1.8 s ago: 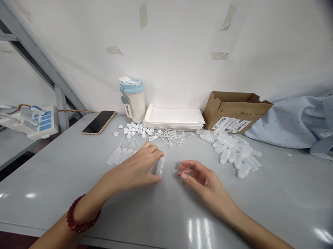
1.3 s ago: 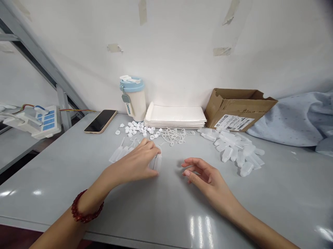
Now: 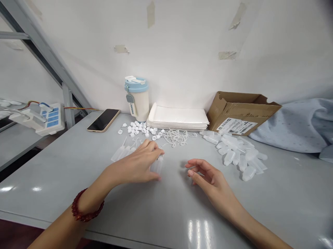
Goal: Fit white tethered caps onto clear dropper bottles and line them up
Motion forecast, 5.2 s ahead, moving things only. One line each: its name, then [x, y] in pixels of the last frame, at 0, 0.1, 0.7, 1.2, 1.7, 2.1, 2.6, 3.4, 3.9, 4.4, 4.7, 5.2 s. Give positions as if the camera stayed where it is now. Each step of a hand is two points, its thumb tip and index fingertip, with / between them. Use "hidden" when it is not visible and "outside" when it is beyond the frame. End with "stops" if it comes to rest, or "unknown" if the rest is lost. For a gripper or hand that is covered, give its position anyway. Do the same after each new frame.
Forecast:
clear dropper bottle: hidden hidden hidden [233, 146] [232, 145] [190, 169] [190, 169] [193, 171] [191, 177] [193, 176] [190, 178] [169, 168]
white tethered cap: hidden hidden hidden [179, 150] [179, 154] [182, 159] [186, 162] [191, 162] [189, 166] [191, 164] [189, 166] [171, 158]
left hand: [161, 178]/[166, 158] [168, 173]/[166, 153] [185, 161]/[176, 154] [178, 158]/[184, 156] [177, 157]/[181, 159] [178, 159]/[183, 161] [182, 166]/[189, 168] [185, 167]/[193, 169] [187, 167]/[190, 169] [187, 181]/[196, 166] [186, 184]/[194, 170] [167, 176]/[174, 162]
right hand: [189, 169]/[186, 165] [191, 167]/[188, 163] [231, 147]/[222, 142] [233, 147]/[226, 141] [228, 145]/[227, 135] [192, 174]/[190, 160] [192, 174]/[188, 160] [191, 172]/[190, 162] [188, 177]/[188, 170] [191, 172]/[192, 168] [188, 173]/[191, 170] [191, 168]/[190, 169]

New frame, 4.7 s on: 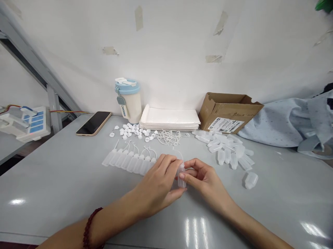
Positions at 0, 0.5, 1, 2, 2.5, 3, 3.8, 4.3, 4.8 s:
clear dropper bottle: [182, 177] [162, 168] [159, 168] stops
white tethered cap: [182, 165] [164, 159] [161, 159] [159, 160] [159, 160] [159, 160] [159, 160] [159, 160] hidden
clear dropper bottle: [251, 181] [251, 181] [251, 181] [251, 181] [251, 181] [251, 181] [246, 178] [192, 171] [184, 175]
white tethered cap: hidden hidden hidden hidden hidden hidden [161, 138] [164, 142] [182, 163]
left hand: [178, 184]/[186, 169] [160, 177]/[166, 163] [157, 177]/[162, 164] [159, 180]/[162, 162] [167, 176]/[162, 156] [161, 146]/[160, 149] [158, 143]/[162, 141] [165, 143]/[165, 140] [179, 163]/[182, 165]
right hand: [179, 172]/[183, 170] [182, 167]/[182, 168] [183, 171]/[181, 172] [184, 169]/[182, 171] [189, 164]/[187, 167] [225, 163]/[217, 159] [253, 184]/[242, 180] [190, 174]/[194, 175] [183, 181]/[179, 174]

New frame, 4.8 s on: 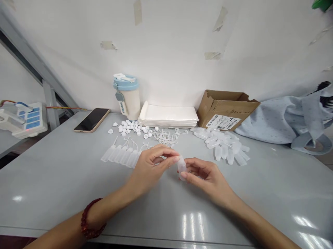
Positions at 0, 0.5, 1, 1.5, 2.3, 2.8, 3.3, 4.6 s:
clear dropper bottle: [182, 169] [184, 168] [187, 167] [184, 177] [182, 170] [184, 173] [164, 161] [160, 166]
white tethered cap: [180, 158] [184, 161] [188, 162] [186, 162] [184, 162] [185, 161] [166, 150] [163, 157]
left hand: [178, 158]/[181, 160] [176, 164]/[185, 163] [179, 169]/[191, 168] [180, 172]/[193, 172] [182, 169]/[185, 161] [184, 184]/[189, 161] [162, 168]/[168, 155] [160, 173]/[165, 162]
right hand: [181, 175]/[178, 169] [185, 176]/[187, 156] [186, 174]/[190, 162] [183, 179]/[186, 162] [184, 173]/[182, 163] [187, 171]/[177, 164] [182, 170]/[174, 162] [184, 167]/[179, 163]

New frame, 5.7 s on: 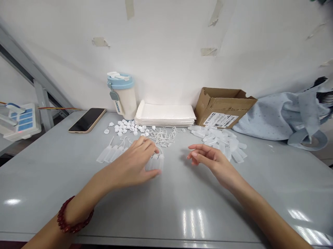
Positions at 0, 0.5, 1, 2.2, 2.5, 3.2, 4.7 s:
clear dropper bottle: hidden [217, 150] [219, 150] [184, 165] [182, 168] [181, 168] [176, 168]
white tethered cap: hidden hidden [173, 132] [178, 159] [178, 160] [179, 161] [176, 159]
left hand: [158, 169]/[159, 158] [169, 146]/[167, 150] [174, 134]/[174, 137] [176, 162]/[179, 163] [175, 160]/[178, 160] [180, 166]/[182, 167] [177, 174]/[181, 161]
right hand: [192, 153]/[189, 150] [217, 141]/[214, 140] [224, 152]/[213, 149] [184, 171]/[181, 156] [182, 174]/[179, 157] [181, 175]/[175, 160] [178, 167]/[173, 161]

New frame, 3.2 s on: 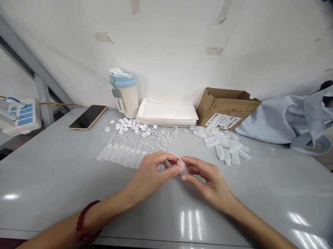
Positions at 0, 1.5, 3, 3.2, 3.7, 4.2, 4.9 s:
clear dropper bottle: [183, 169] [177, 169] [167, 166] stops
white tethered cap: [180, 162] [177, 159] [169, 156] stops
left hand: [182, 168]/[183, 168] [178, 175]/[183, 162] [168, 171]/[172, 162] [167, 171]/[172, 162] [160, 144]/[162, 143] [164, 145]/[165, 150] [165, 141]/[166, 141]
right hand: [183, 176]/[177, 160] [180, 168]/[174, 162] [175, 174]/[169, 161] [175, 175]/[169, 161] [175, 176]/[169, 163] [175, 177]/[168, 164] [210, 143]/[205, 136]

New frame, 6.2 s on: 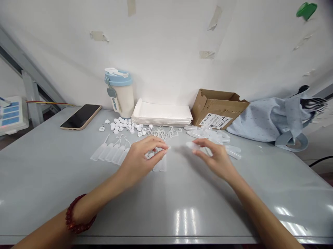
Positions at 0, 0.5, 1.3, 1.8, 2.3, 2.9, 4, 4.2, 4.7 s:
clear dropper bottle: [193, 146] [177, 159] [176, 163] [179, 167] [179, 172] [178, 160] [174, 160] [173, 162] [170, 163]
white tethered cap: [169, 147] [171, 154] [173, 156] [178, 159] [178, 164] [175, 153] [173, 151] [172, 153] [170, 154]
left hand: [165, 150]/[168, 151] [170, 157]/[172, 159] [174, 159]/[173, 158] [175, 161]/[177, 157] [179, 169]/[178, 169] [172, 158]/[175, 155] [175, 166]/[178, 155] [174, 168]/[176, 155] [170, 168]/[173, 157]
right hand: [195, 149]/[193, 145] [178, 164]/[175, 156] [176, 170]/[174, 155] [171, 179]/[176, 155] [164, 192]/[168, 166] [174, 166]/[171, 156] [175, 162]/[177, 150] [177, 160]/[176, 155] [177, 164]/[172, 159]

